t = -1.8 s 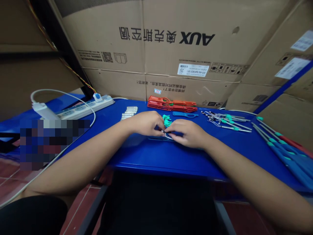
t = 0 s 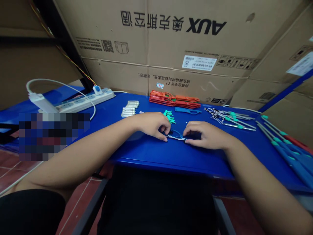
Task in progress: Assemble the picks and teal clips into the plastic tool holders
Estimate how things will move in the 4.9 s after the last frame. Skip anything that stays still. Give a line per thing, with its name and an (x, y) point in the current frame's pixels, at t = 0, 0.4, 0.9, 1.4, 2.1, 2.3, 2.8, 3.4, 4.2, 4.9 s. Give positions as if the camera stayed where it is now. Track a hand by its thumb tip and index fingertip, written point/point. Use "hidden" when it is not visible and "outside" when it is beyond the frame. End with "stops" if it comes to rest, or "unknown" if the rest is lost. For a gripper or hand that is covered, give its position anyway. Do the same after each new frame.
blue plastic holder shell: (169, 134) (171, 134) (176, 135) (177, 139) (179, 138) (179, 140) (179, 140) (179, 142) (175, 139) (179, 143)
metal rod with teal collar and wires: (186, 138) (190, 139) (193, 140) (193, 138) (192, 135) (191, 136) (190, 135) (189, 136) (189, 141) (187, 142)
left hand: (166, 140)/(167, 136) (169, 134)/(168, 136) (173, 136)/(171, 138) (179, 143)/(183, 132) (181, 138)/(180, 137) (180, 137)/(179, 138) (182, 136)/(181, 133) (185, 138)/(179, 136) (173, 138)/(177, 137) (180, 143)/(180, 139)

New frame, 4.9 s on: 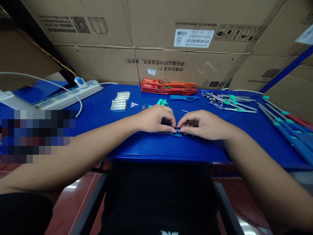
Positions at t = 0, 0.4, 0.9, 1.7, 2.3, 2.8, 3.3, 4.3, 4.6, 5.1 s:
blue plastic holder shell: (174, 133) (175, 134) (175, 133) (175, 135) (172, 133) (166, 129) (160, 130) (155, 133) (154, 135) (159, 135)
metal rod with teal collar and wires: (182, 131) (183, 130) (192, 135) (188, 133) (183, 135) (182, 134) (182, 133) (182, 134) (178, 137) (175, 136)
left hand: (175, 133)/(176, 129) (176, 131)/(176, 131) (175, 131)/(175, 132) (177, 132)/(177, 132) (176, 135)/(176, 134) (168, 125)/(172, 125) (166, 130)/(169, 126) (172, 151)/(172, 152) (172, 157)/(173, 156) (155, 144)/(161, 141)
right hand: (181, 132)/(178, 131) (181, 131)/(180, 128) (182, 138)/(179, 132) (184, 135)/(178, 136) (182, 137)/(176, 137) (180, 134)/(176, 133) (180, 136)/(176, 133) (181, 138)/(175, 136) (182, 138)/(172, 139) (181, 139)/(172, 140)

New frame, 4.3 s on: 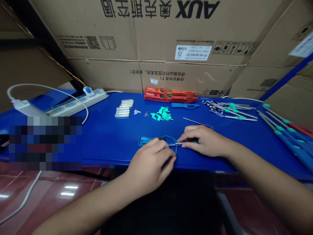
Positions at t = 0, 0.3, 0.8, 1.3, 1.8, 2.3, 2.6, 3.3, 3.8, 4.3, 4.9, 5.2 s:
metal rod with teal collar and wires: (183, 144) (179, 146) (177, 146) (177, 146) (179, 146) (179, 146) (175, 146) stops
teal plastic clip: hidden hidden hidden hidden hidden hidden (165, 118) (157, 117) (165, 128) (165, 134) stops
left hand: (174, 159)/(174, 160) (174, 165)/(175, 164) (157, 151)/(163, 148) (158, 150)/(163, 149) (164, 153)/(165, 152) (160, 147)/(162, 147) (159, 146)/(160, 147) (156, 125)/(157, 119) (159, 133)/(163, 127) (162, 137)/(165, 132) (161, 134)/(164, 130) (162, 135)/(161, 132)
right hand: (182, 146)/(176, 144) (183, 146)/(174, 147) (182, 146)/(173, 148) (178, 148)/(175, 149) (178, 148)/(174, 148) (177, 148)/(174, 147) (168, 122)/(163, 119) (162, 121)/(156, 117) (171, 128)/(167, 125) (171, 139)/(165, 133) (172, 139)/(168, 135) (170, 141)/(166, 135)

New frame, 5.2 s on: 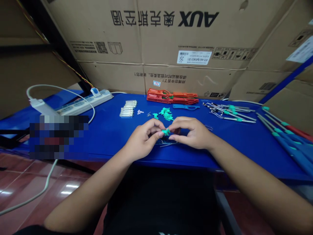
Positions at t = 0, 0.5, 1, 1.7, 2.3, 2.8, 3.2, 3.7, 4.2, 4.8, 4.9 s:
metal rod with teal collar and wires: (175, 143) (175, 143) (175, 143) (175, 143) (183, 144) (181, 143) (179, 143) stops
teal plastic clip: (166, 133) (167, 129) (165, 129) (163, 126) (169, 140) (168, 140) (167, 139) (167, 139) stops
left hand: (164, 133)/(163, 131) (166, 135)/(165, 130) (166, 128)/(162, 130) (166, 133)/(167, 138) (160, 143)/(164, 140) (158, 144)/(164, 139) (158, 144)/(164, 139) (160, 143)/(163, 139) (165, 144)/(163, 139) (168, 146)/(164, 140) (168, 146)/(164, 140)
right hand: (171, 138)/(167, 133) (171, 133)/(165, 129) (171, 131)/(166, 130) (167, 130)/(163, 129) (177, 143)/(171, 144) (175, 142)/(170, 144) (175, 143)/(168, 144) (174, 144)/(167, 143) (175, 144)/(169, 143) stops

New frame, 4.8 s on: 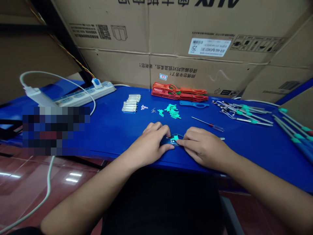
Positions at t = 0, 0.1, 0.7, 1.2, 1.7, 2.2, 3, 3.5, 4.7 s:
left hand: (174, 146)/(170, 139) (174, 146)/(170, 139) (173, 147)/(169, 140) (173, 147)/(170, 140) (173, 148)/(169, 140) (173, 148)/(170, 141) (172, 148)/(170, 141) (173, 148)/(170, 141) (170, 137)/(171, 139)

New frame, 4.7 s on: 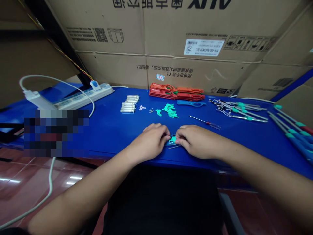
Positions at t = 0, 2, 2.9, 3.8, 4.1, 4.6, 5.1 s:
metal rod with teal collar and wires: (180, 145) (195, 141) stops
right hand: (176, 141)/(180, 145) (187, 94)/(184, 96) (179, 107)/(175, 105) (179, 101)/(178, 104) (176, 105)/(175, 107) (175, 107)/(174, 108) (176, 108)/(173, 108)

